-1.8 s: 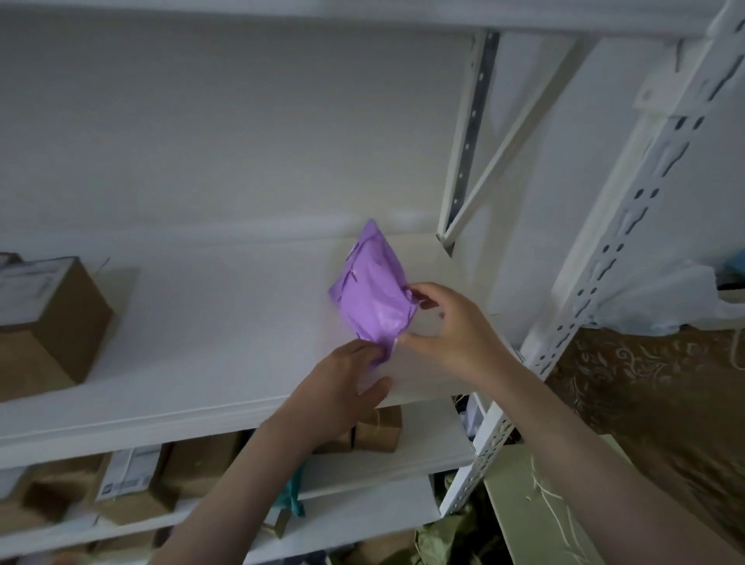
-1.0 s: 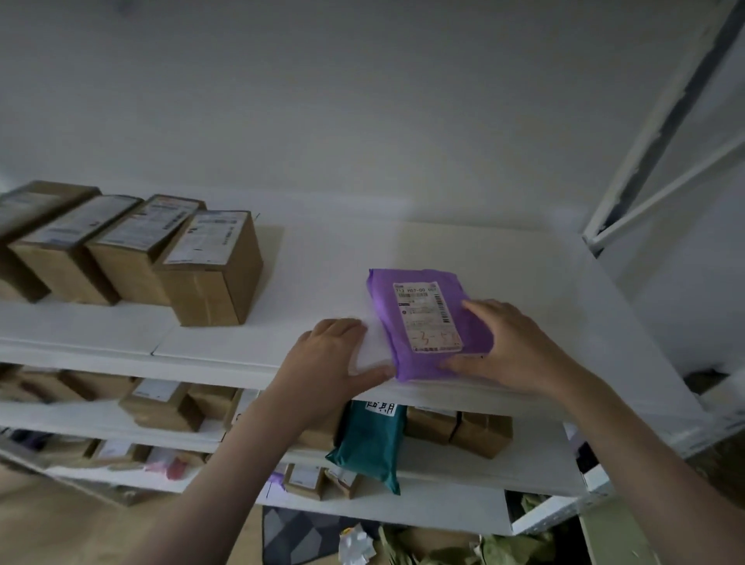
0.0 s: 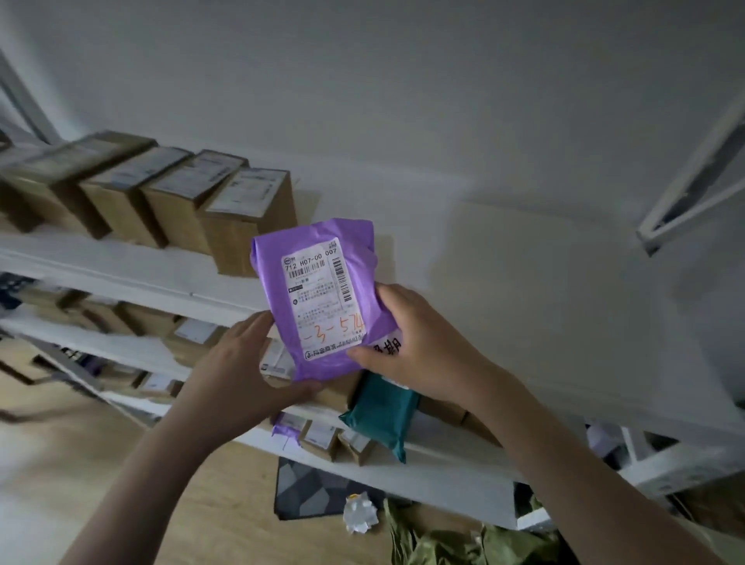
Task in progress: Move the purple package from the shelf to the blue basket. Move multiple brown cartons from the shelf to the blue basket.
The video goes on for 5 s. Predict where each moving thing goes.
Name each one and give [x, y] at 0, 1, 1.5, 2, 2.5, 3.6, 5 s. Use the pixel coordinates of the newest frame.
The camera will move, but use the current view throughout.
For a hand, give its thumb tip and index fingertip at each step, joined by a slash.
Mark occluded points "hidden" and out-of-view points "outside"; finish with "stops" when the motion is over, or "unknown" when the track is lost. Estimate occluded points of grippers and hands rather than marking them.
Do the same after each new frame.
purple plastic mailer package: [322, 297] outside outside outside outside outside outside
left hand: [326, 390]/[300, 322] outside outside outside outside outside outside
right hand: [348, 350]/[360, 298] outside outside outside outside outside outside

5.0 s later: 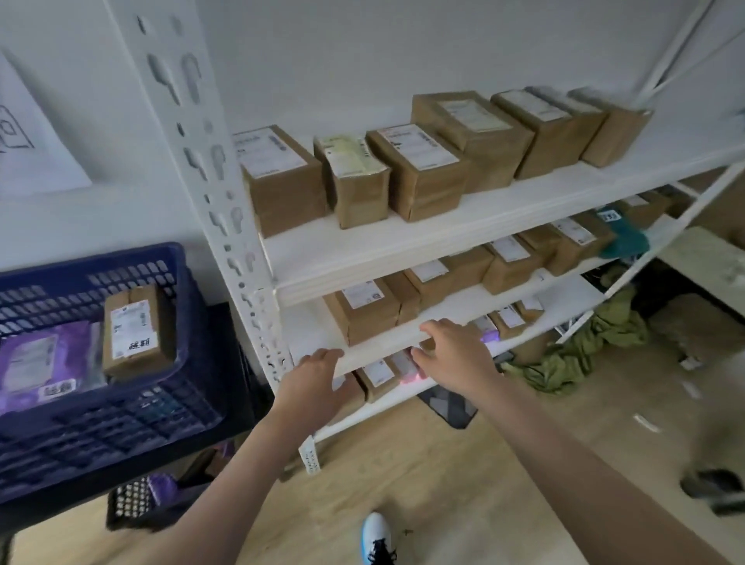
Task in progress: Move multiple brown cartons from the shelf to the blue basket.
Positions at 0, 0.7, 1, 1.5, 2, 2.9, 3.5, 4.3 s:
medium brown carton with white label: [362, 309] [362, 309] [362, 309] [368, 316] [371, 331] [388, 347] [396, 339] [362, 334]
left hand: [354, 372]/[343, 345] [351, 340]/[328, 320] [355, 351]/[332, 335] [367, 353]/[347, 340] [371, 384]/[347, 358] [400, 407]/[371, 369] [405, 409]/[367, 364] [365, 391]/[337, 355]
right hand: [413, 346]/[421, 324] [407, 314]/[407, 291] [402, 310]/[397, 290] [407, 331]/[402, 315] [409, 370]/[403, 337] [426, 390]/[417, 336] [438, 388]/[423, 331] [392, 370]/[387, 334]

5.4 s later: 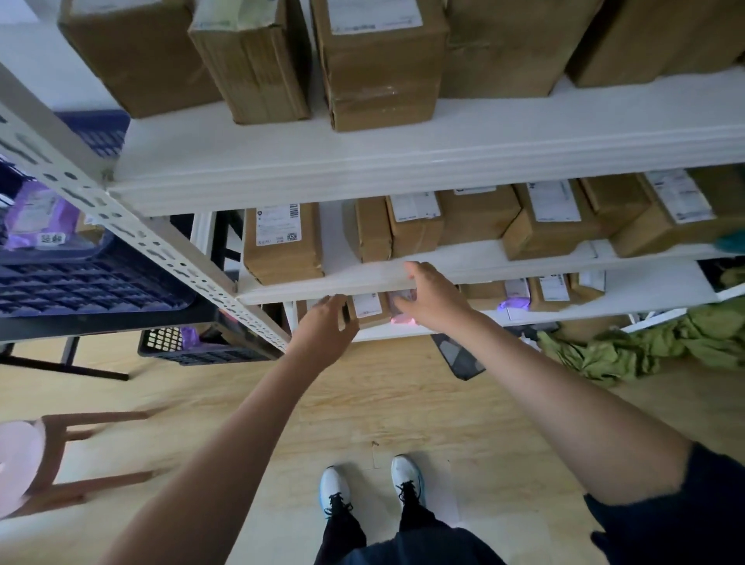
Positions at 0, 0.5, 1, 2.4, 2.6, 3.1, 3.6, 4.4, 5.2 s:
small flat brown carton with blue-outlined sticker: [372, 228] [372, 233] [373, 259] [369, 256] [366, 265] [337, 300] [108, 428] outside [18, 181]
left hand: [354, 319]/[344, 302] [371, 259]/[357, 251] [382, 312]/[360, 277] [363, 309]/[345, 264] [360, 328]/[341, 277] [341, 362]/[317, 315] [119, 517]/[71, 462] outside outside
right hand: [395, 295]/[406, 264] [377, 262]/[390, 236] [391, 313]/[398, 280] [388, 308]/[392, 252] [395, 319]/[394, 262] [369, 349]/[361, 289] [155, 486]/[133, 411] outside outside/[1, 186]

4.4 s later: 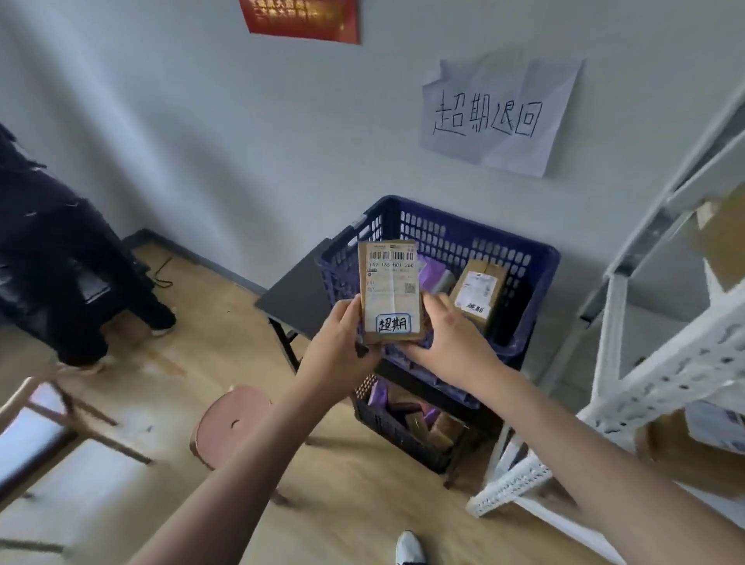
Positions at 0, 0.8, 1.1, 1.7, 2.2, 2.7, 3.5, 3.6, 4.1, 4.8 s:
small flat brown carton with blue-outlined sticker: [391, 291] [421, 254] [418, 263] [416, 265] [416, 265] [416, 265] hidden hidden hidden hidden
left hand: [382, 344]/[373, 293] [397, 265]/[405, 255] [397, 271]/[402, 265] [397, 266]/[399, 255] [488, 387]/[493, 356] outside/[661, 512] outside outside outside outside
right hand: [398, 342]/[411, 292] [408, 266]/[418, 255] [403, 270]/[416, 259] [439, 288]/[460, 278] [524, 401]/[566, 382] outside outside outside outside outside

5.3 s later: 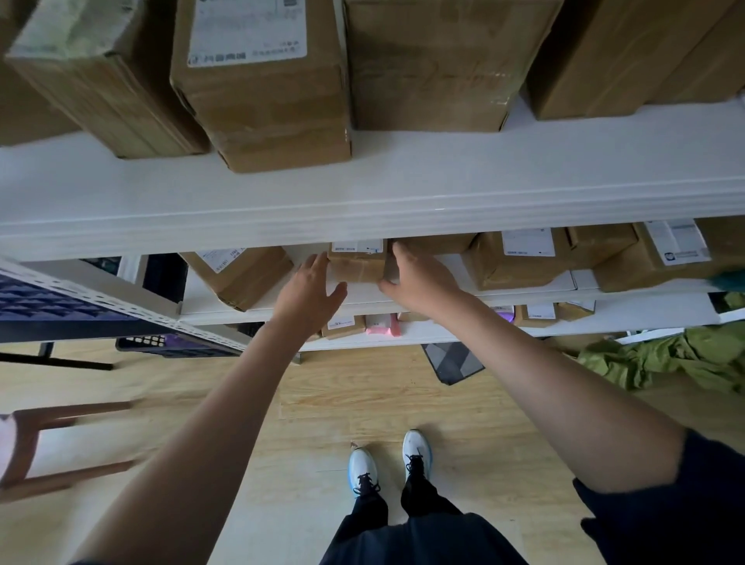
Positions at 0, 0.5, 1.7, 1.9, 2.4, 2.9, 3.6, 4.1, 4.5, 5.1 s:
narrow brown carton with white label: [356, 261] [367, 286] [338, 284] [322, 275] [332, 261] stops
wide brown carton with white label: [433, 245] [433, 245] [433, 245] [433, 245] [433, 245] [433, 245] [433, 251] [440, 275] [438, 271] [430, 303]
left hand: [343, 283]/[328, 260] [359, 349]/[348, 316] [337, 338]/[317, 290] [333, 309]/[302, 263] [315, 308]/[304, 293] [385, 324]/[382, 303] [413, 267]/[389, 249] [405, 326]/[379, 276] [413, 311]/[399, 263] [407, 376]/[385, 320]
right hand: [380, 279]/[395, 264] [394, 337]/[401, 306] [360, 335]/[366, 263] [335, 308]/[347, 251] [374, 294]/[390, 244] [451, 302]/[467, 262] [453, 269]/[476, 235] [469, 320]/[486, 263] [461, 309]/[484, 244] [464, 366]/[480, 299]

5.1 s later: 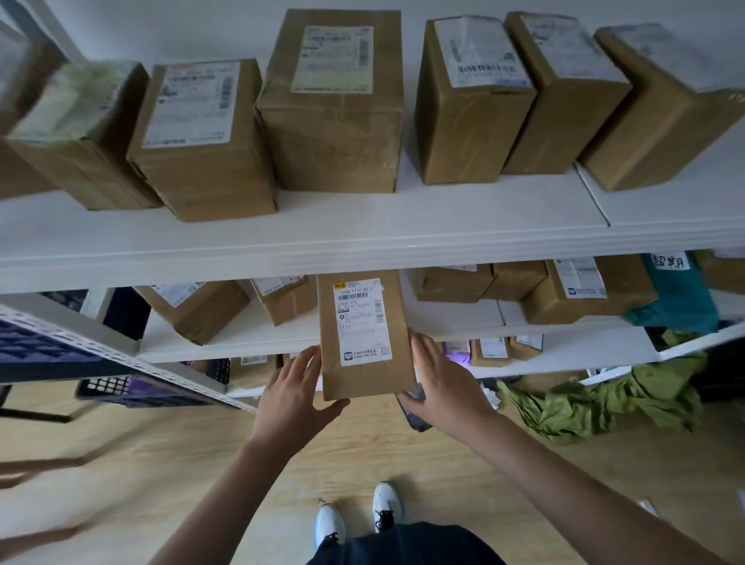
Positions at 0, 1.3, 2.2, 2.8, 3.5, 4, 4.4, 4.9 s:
wide brown carton with white label: [364, 334] [348, 300] stops
brown carton with blue-topped white label: [451, 283] [451, 283] [456, 306] [460, 303] [463, 335] [453, 316] [427, 300] [419, 297]
left hand: [345, 404]/[325, 351] [402, 365]/[396, 349] [446, 351]/[425, 320] [449, 347]/[426, 306] [450, 405]/[428, 349] [442, 375]/[422, 332] [412, 323]/[390, 315] [421, 348]/[419, 349]
right hand: [396, 393]/[409, 331] [464, 323]/[471, 301] [493, 344]/[504, 335] [488, 334]/[499, 283] [505, 395]/[511, 332] [486, 366]/[492, 309] [454, 313]/[460, 271] [508, 331]/[513, 293]

